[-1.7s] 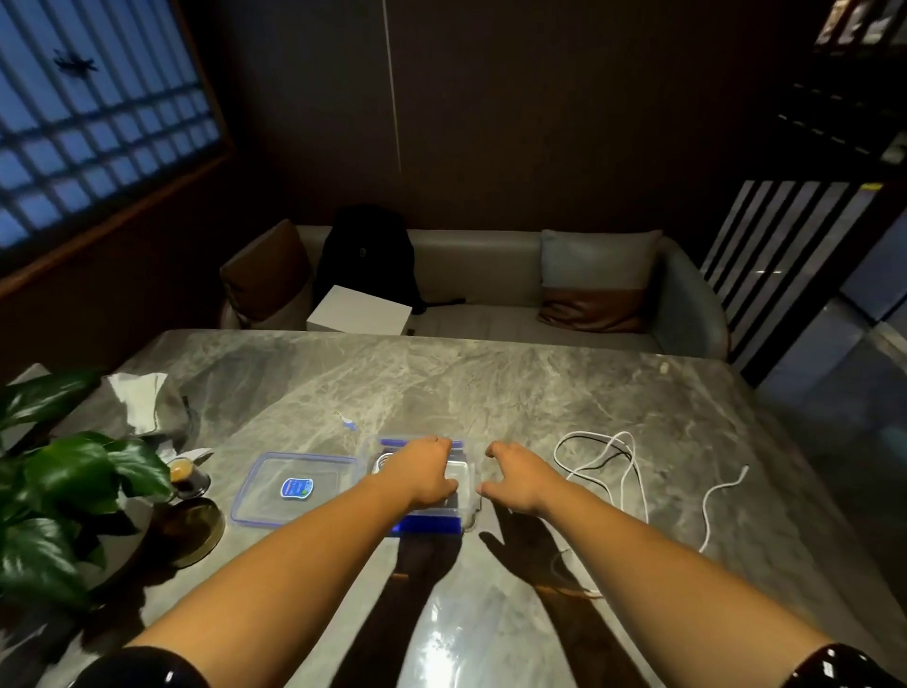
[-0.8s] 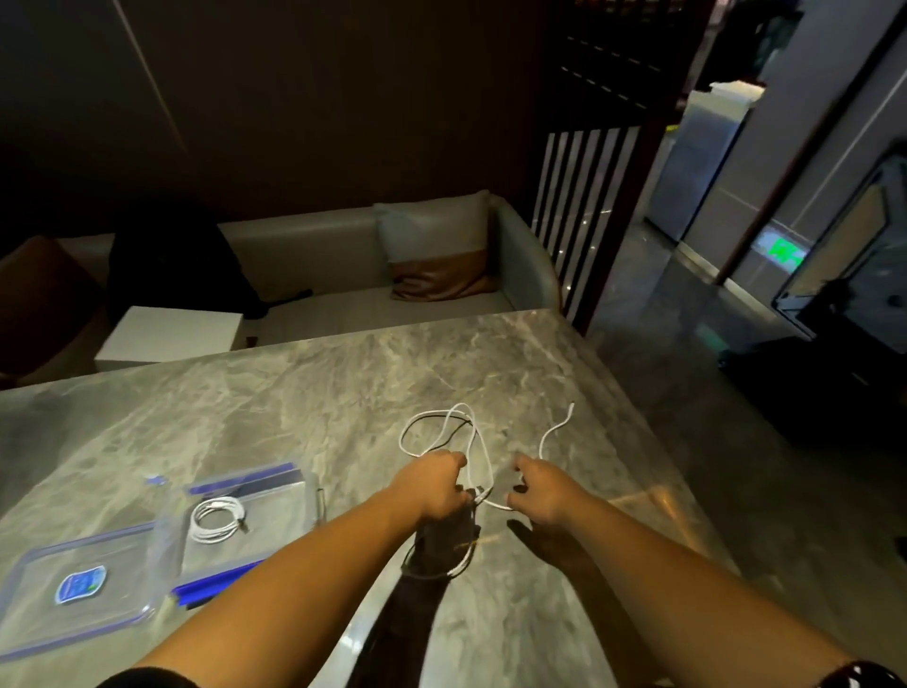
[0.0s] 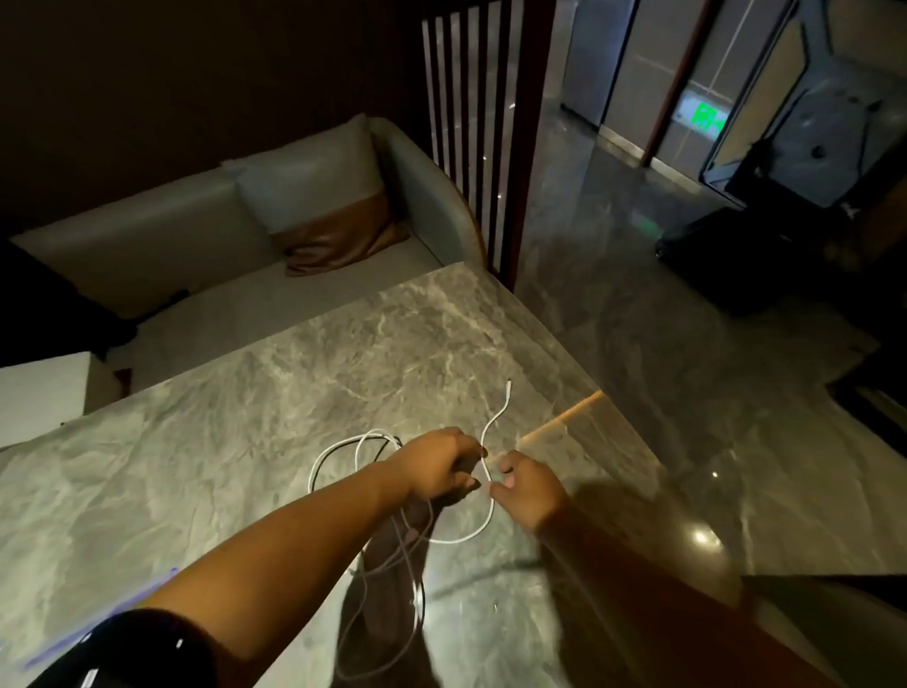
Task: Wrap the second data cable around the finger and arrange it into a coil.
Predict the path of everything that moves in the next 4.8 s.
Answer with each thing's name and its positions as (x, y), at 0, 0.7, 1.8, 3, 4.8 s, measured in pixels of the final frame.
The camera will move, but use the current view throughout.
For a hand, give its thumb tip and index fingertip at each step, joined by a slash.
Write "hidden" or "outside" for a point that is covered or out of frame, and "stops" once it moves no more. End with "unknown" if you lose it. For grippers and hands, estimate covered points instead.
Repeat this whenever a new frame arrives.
white data cable: (482, 522) (481, 510) (428, 527) hidden hidden
left hand: (473, 484)/(479, 455) (478, 458)/(477, 440) (427, 473)/(410, 490) outside outside
right hand: (485, 487)/(496, 475) (490, 468)/(502, 470) (441, 451)/(453, 455) unknown

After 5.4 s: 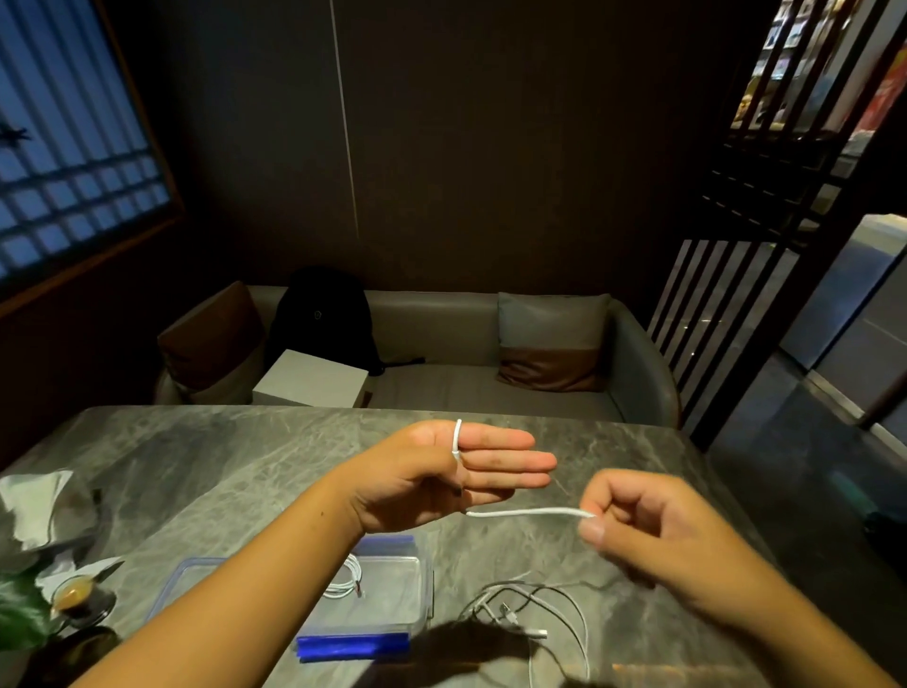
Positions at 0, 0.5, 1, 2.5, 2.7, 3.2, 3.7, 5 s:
white data cable: (510, 512) (536, 487) (529, 478) (465, 459) (462, 472) (479, 488) (503, 489) (483, 474)
left hand: (473, 484)/(529, 449) (478, 529)/(538, 487) (529, 574)/(590, 532) (498, 462)/(532, 427) (488, 461)/(517, 431) (489, 483)/(517, 461) (527, 522)/(552, 501) (513, 486)/(551, 451)
right hand: (576, 536)/(591, 545) (620, 413)/(631, 427) (510, 381)/(522, 383) (472, 520)/(464, 540) (473, 521)/(467, 559) (559, 444)/(557, 468) (514, 421)/(512, 445) (519, 509)/(518, 494)

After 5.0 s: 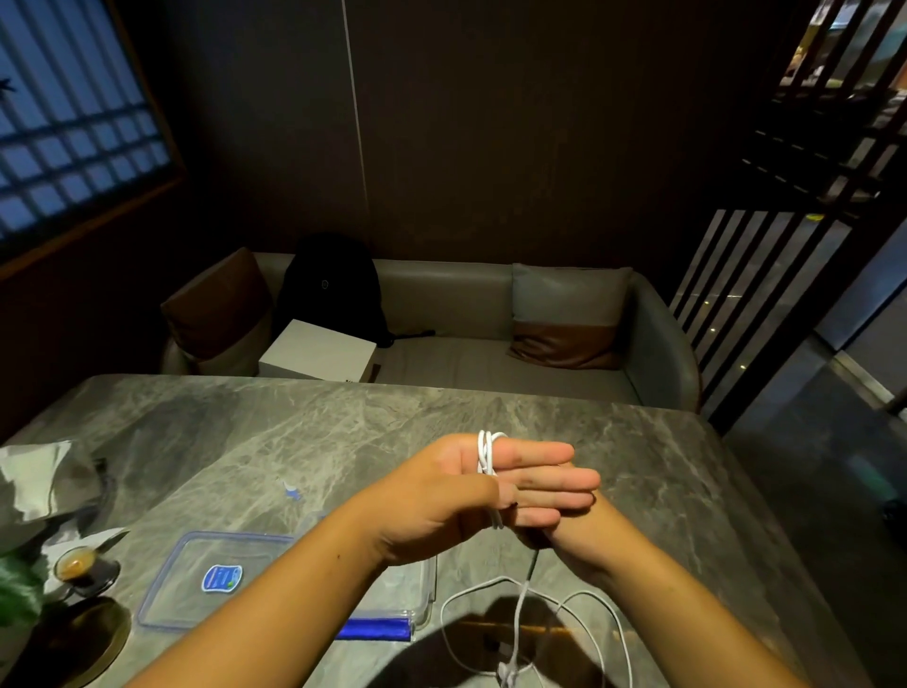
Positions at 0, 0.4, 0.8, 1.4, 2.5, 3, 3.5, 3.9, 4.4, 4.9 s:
white data cable: (489, 471) (477, 461) (466, 470) (493, 501) (501, 497) (504, 496) (473, 480) (463, 487) (462, 494) (471, 494)
left hand: (522, 491)/(567, 451) (507, 473)/(542, 429) (482, 491)/(520, 443) (505, 540)/(547, 503) (526, 518)/(567, 510) (533, 519)/(587, 501) (491, 490)/(541, 455) (470, 494)/(519, 456) (469, 480)/(516, 465) (473, 504)/(524, 464)
right hand: (528, 505)/(527, 492) (483, 507)/(479, 563) (496, 534)/(496, 556) (522, 456)/(518, 488) (503, 429)/(505, 449) (498, 435)/(513, 466) (474, 514)/(465, 543) (473, 560)/(460, 580) (497, 552)/(486, 580) (501, 558)/(501, 592)

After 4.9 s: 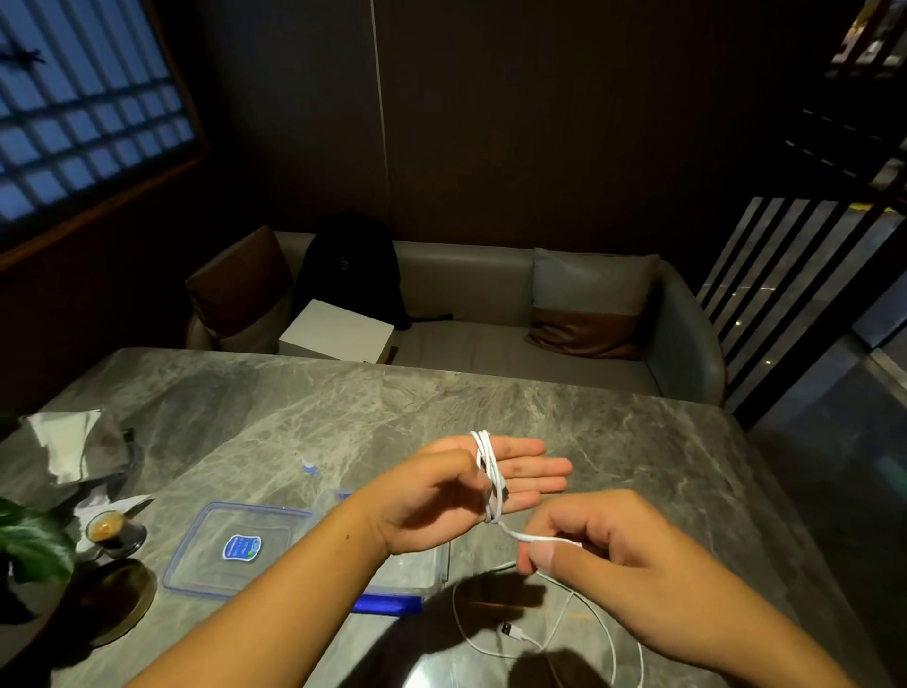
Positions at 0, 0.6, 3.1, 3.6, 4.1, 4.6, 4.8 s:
white data cable: (492, 479) (525, 503) (509, 500) (514, 504) (524, 517) (536, 515) (533, 508)
left hand: (493, 490)/(545, 452) (523, 532)/(594, 496) (496, 452)/(527, 476) (505, 473)/(519, 483) (514, 464)/(526, 491) (518, 482)/(527, 499) (515, 479)/(523, 496)
right hand: (523, 546)/(522, 580) (557, 472)/(560, 497) unknown

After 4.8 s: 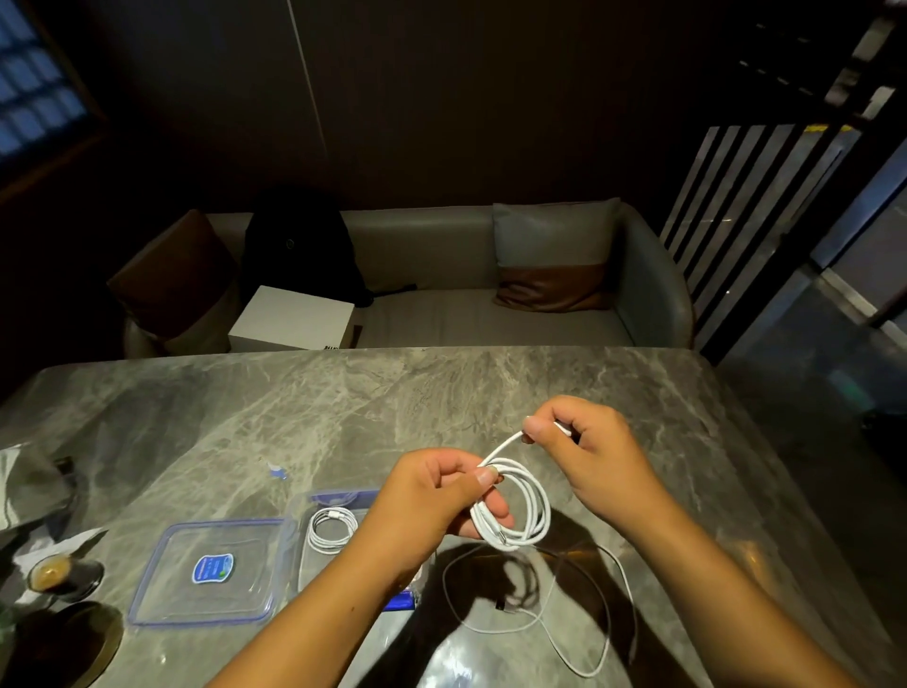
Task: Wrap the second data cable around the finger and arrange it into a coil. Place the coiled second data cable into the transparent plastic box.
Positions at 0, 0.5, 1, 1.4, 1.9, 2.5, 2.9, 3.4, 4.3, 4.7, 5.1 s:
white data cable: (512, 501) (486, 482) (482, 480) (493, 478) (485, 480) (486, 472) (467, 475) (448, 485) (356, 538) (348, 526) (358, 532)
left hand: (489, 471)/(500, 489) (460, 453)/(473, 473) (459, 455)/(472, 473) (472, 455)/(483, 472) (470, 457)/(480, 471) (459, 462)/(469, 442) (443, 459)/(457, 449) (427, 463)/(431, 452) (346, 550)/(349, 552) (336, 537)/(333, 543) (350, 535)/(336, 547)
right hand: (526, 420)/(529, 445) (517, 428)/(515, 423) (492, 442)/(478, 456) (499, 473)/(490, 452) (498, 458)/(487, 441) (525, 443)/(505, 441) (503, 470)/(483, 467) (479, 491)/(461, 479) (386, 546)/(373, 540) (376, 546)/(364, 539) (377, 540)/(374, 538)

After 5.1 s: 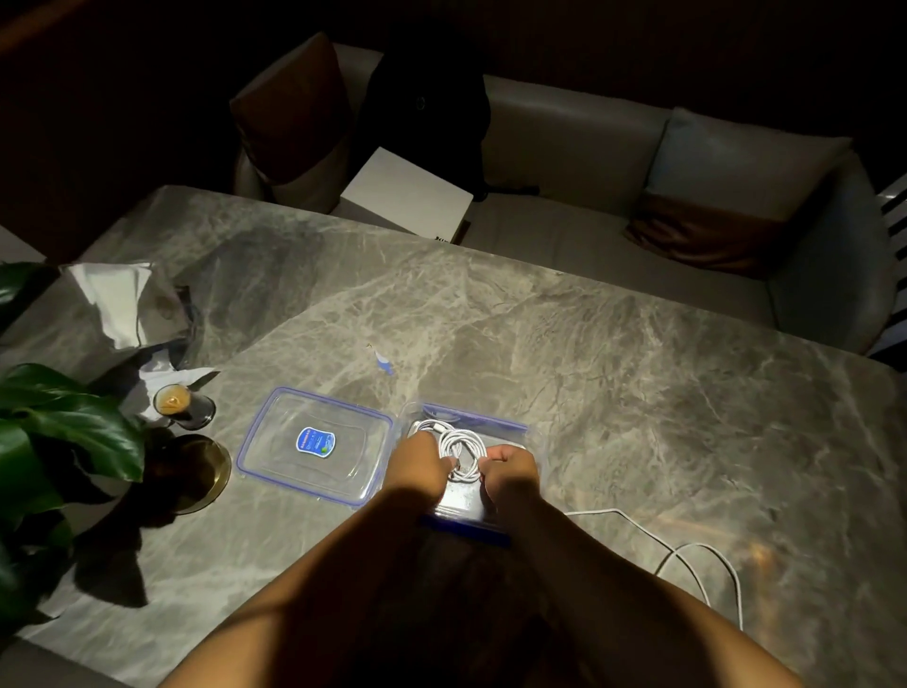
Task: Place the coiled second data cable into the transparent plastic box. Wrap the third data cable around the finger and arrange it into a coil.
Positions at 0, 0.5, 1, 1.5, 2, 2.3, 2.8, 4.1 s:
white data cable: (673, 557) (673, 557) (673, 557) (673, 557) (673, 557) (673, 557) (673, 557) (713, 615)
left hand: (455, 456)/(438, 462) (459, 449)/(434, 448) (458, 446)/(442, 445) (461, 455)/(445, 445) (473, 505)/(468, 471) (476, 530)/(470, 483) (562, 556)/(547, 501) (667, 638)/(665, 620)
right hand: (477, 467)/(476, 465) (491, 448)/(492, 454) (488, 453)/(487, 453) (481, 457)/(488, 441) (496, 503)/(502, 456) (492, 542)/(502, 476) (587, 576)/(604, 515) (698, 659)/(708, 630)

